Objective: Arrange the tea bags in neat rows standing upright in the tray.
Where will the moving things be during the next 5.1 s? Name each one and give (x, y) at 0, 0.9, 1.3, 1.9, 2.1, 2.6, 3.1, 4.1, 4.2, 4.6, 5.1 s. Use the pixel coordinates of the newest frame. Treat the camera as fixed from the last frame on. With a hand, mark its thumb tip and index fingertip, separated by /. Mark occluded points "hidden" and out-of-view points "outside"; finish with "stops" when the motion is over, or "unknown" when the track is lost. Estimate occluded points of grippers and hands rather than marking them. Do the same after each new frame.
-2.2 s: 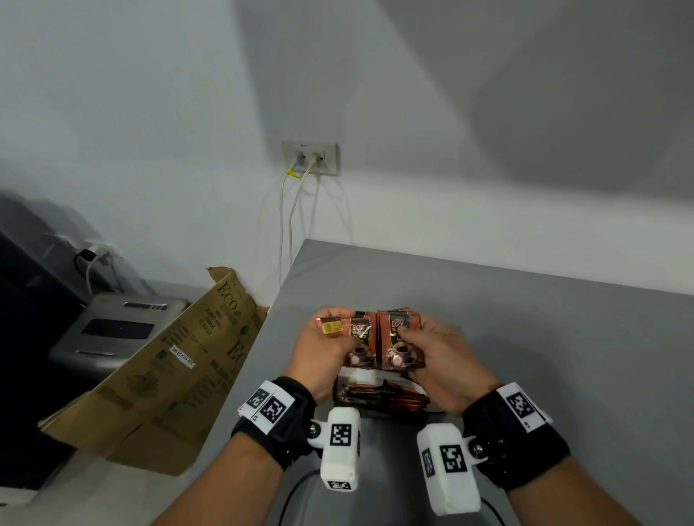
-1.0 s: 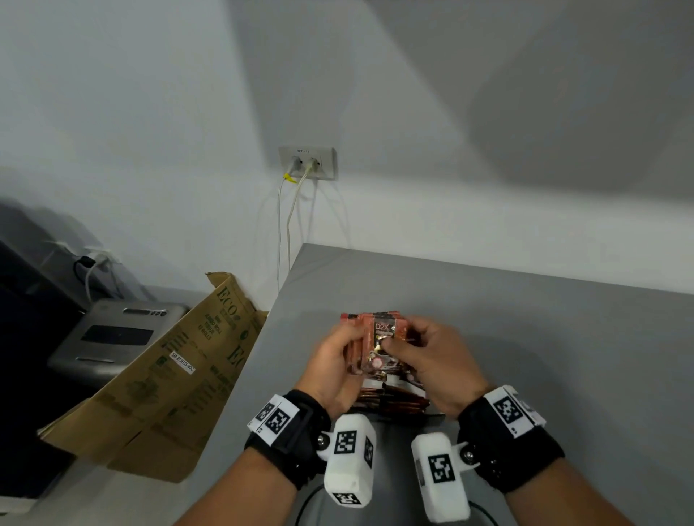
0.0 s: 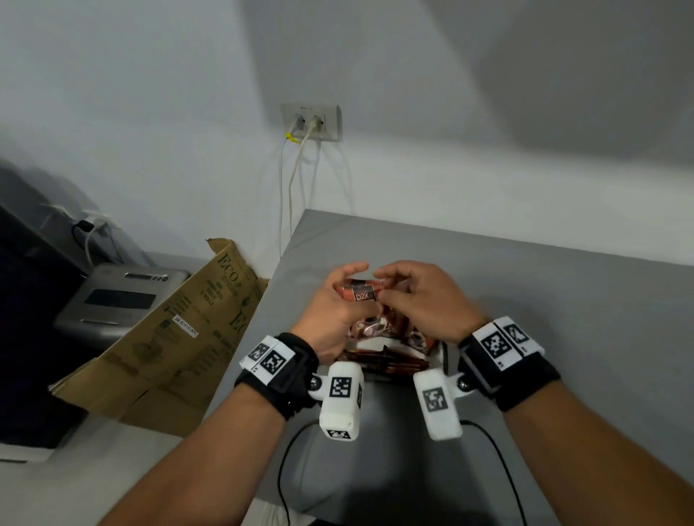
bunch of red-orange sachets: (364, 304) (309, 338) (318, 337) (325, 320) (321, 325) (323, 328) (329, 328) (334, 314) (332, 315) (336, 325) (370, 311)
left hand: (381, 316)/(369, 270) (314, 321)/(310, 306) (324, 328)/(324, 303) (338, 310)/(335, 297) (335, 315)/(334, 305) (336, 318)/(335, 308) (342, 321)/(344, 312) (354, 315)/(351, 302) (349, 319)/(347, 306) (343, 340)/(348, 314) (381, 320)/(366, 297)
right hand: (377, 293)/(371, 273) (370, 315)/(367, 315) (373, 309)/(373, 305) (412, 316)/(408, 309) (404, 322)/(398, 316) (404, 315)/(403, 307) (420, 340)/(422, 327) (435, 309)/(430, 305) (436, 323)/(429, 320) (437, 325)/(427, 322) (395, 308)/(391, 300)

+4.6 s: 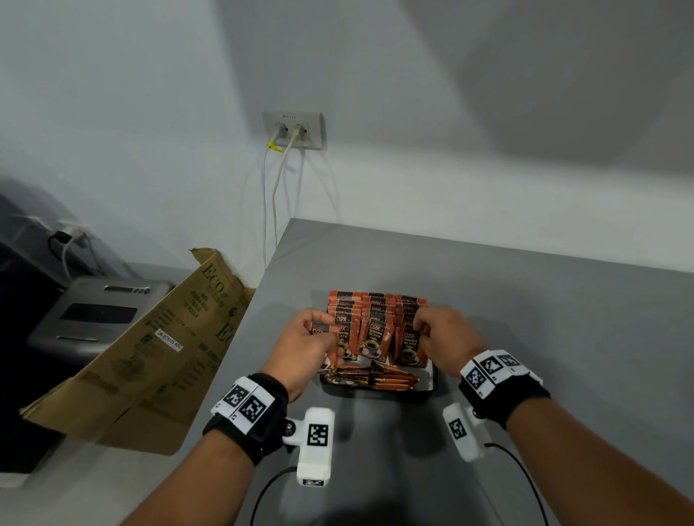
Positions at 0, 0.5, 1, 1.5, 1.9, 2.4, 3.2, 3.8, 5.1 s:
bunch of red-orange sachets: (321, 337) (355, 323) (310, 342) (335, 333) (345, 337) hidden hidden hidden hidden
thick bunch of red-orange sachets: (373, 377) (373, 377) (373, 377) (373, 377) (373, 377) (373, 377) (369, 366) (368, 367) (366, 321)
left hand: (329, 353)/(334, 326) (367, 332)/(352, 308) (318, 347)/(321, 330) (334, 347)/(339, 323) (307, 340)/(306, 324) (312, 349)/(312, 336) (348, 366)/(354, 360) (346, 364)/(351, 360) (339, 313)/(339, 302)
right hand: (425, 334)/(414, 331) (381, 319)/(377, 311) (390, 329)/(383, 327) (351, 327)/(349, 316) (353, 327)/(347, 324) (366, 327)/(361, 321) (385, 367)/(384, 358) (389, 367)/(383, 359) (381, 309)/(378, 306)

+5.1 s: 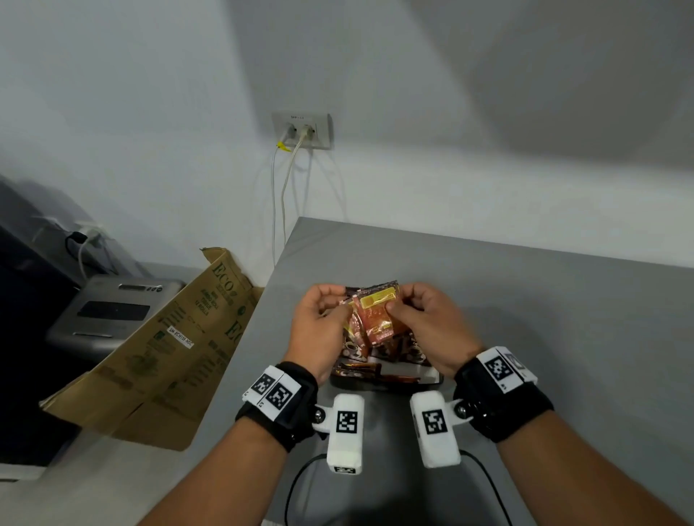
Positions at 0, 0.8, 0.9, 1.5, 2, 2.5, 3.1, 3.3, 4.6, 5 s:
thick bunch of red-orange sachets: (373, 316) (372, 328) (369, 327) (355, 320) (372, 313) (356, 315) (367, 317) (369, 317) (381, 312) (379, 319)
left hand: (347, 307)/(346, 296) (377, 321)/(383, 295) (377, 321)/(381, 296) (368, 304)/(370, 294) (340, 295)/(358, 289) (361, 284)/(361, 293) (349, 290)/(368, 294) (336, 294)/(357, 292) (377, 318)/(367, 312) (368, 323)/(365, 295)
right hand: (387, 303)/(385, 300) (361, 363)/(350, 292) (356, 360)/(356, 290) (399, 320)/(390, 317) (403, 306)/(401, 293) (354, 313)/(349, 303) (377, 311)/(377, 295) (396, 304)/(393, 297) (392, 298)/(380, 287) (394, 312)/(380, 301)

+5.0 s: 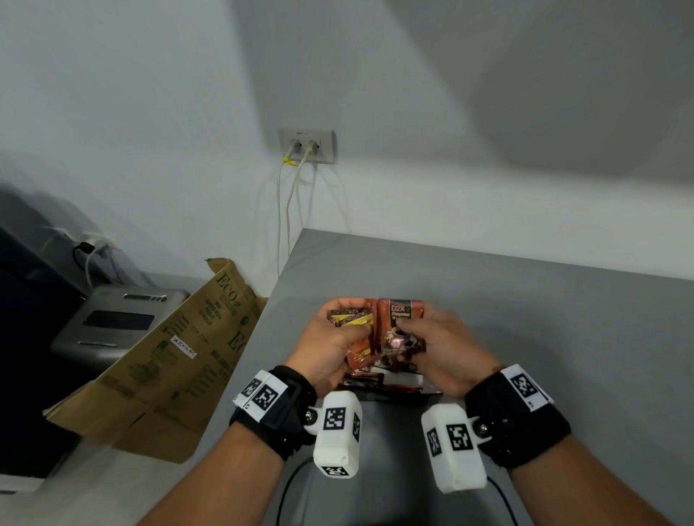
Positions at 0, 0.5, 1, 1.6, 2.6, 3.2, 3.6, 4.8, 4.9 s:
thick bunch of red-orange sachets: (382, 329) (382, 321) (389, 322) (385, 318) (399, 321) (401, 311) (399, 318) (365, 342) (363, 343)
left hand: (371, 332)/(368, 305) (355, 298)/(371, 316) (362, 325)/(350, 295) (374, 331)/(372, 314) (356, 316)/(353, 306) (361, 322)/(361, 311) (353, 320)/(346, 312) (377, 345)/(388, 329) (373, 342)/(386, 327)
right hand: (396, 321)/(383, 310) (396, 311)/(395, 301) (398, 319)/(387, 310) (390, 310)/(381, 299) (415, 320)/(400, 313) (412, 310)/(402, 295) (410, 317)/(403, 301) (359, 377)/(346, 312) (358, 376)/(343, 311)

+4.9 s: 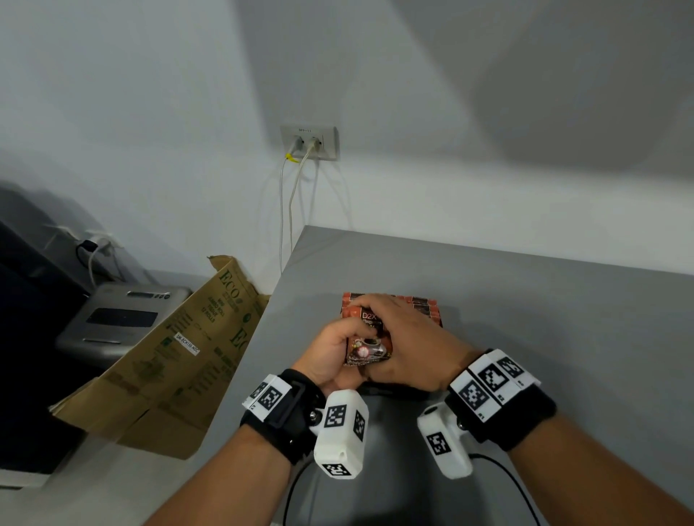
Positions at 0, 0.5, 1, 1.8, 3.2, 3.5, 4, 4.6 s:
thick bunch of red-orange sachets: (368, 337) (362, 320) (329, 321) (353, 331) (355, 328) (313, 318) (314, 335) (336, 318)
left hand: (377, 336)/(390, 322) (387, 339)/(375, 296) (349, 312)/(342, 295) (367, 345)/(361, 309) (374, 340)/(365, 310) (331, 319)/(324, 301) (322, 339)/(321, 318) (361, 325)/(350, 304)
right hand: (363, 370)/(347, 306) (380, 318)/(369, 300) (435, 324)/(425, 322) (425, 335)/(426, 328) (376, 321)/(374, 313) (386, 311)/(378, 311) (373, 334)/(356, 333) (375, 310)/(368, 307)

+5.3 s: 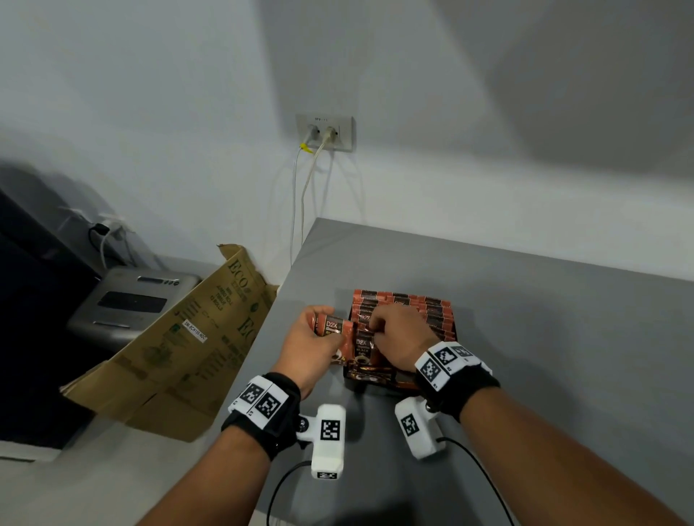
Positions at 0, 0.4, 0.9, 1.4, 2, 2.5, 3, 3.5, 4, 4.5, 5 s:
thick bunch of red-orange sachets: (335, 334) (340, 313) (342, 327) (391, 325) (438, 356) hidden hidden hidden hidden hidden hidden
small bunch of red-orange sachets: (374, 376) (374, 376) (374, 376) (374, 376) (374, 376) (374, 376) (382, 367) (365, 339) (383, 337) (385, 336) (378, 318)
left hand: (342, 340)/(335, 312) (360, 318)/(358, 303) (354, 343)/(351, 326) (398, 344)/(394, 322) (362, 351)/(370, 335) (368, 376)/(378, 346) (371, 369)/(376, 353) (349, 320)/(356, 317) (393, 345)/(406, 324) (395, 339)/(398, 314) (394, 328)/(390, 299)
right hand: (381, 332)/(370, 333) (418, 304)/(414, 300) (421, 341)/(409, 338) (405, 325)/(399, 314) (454, 352)/(444, 342) (424, 353)/(421, 343) (387, 372)/(383, 352) (398, 378)/(396, 354) (386, 353)/(374, 307) (394, 345)/(380, 299) (417, 305)/(418, 305)

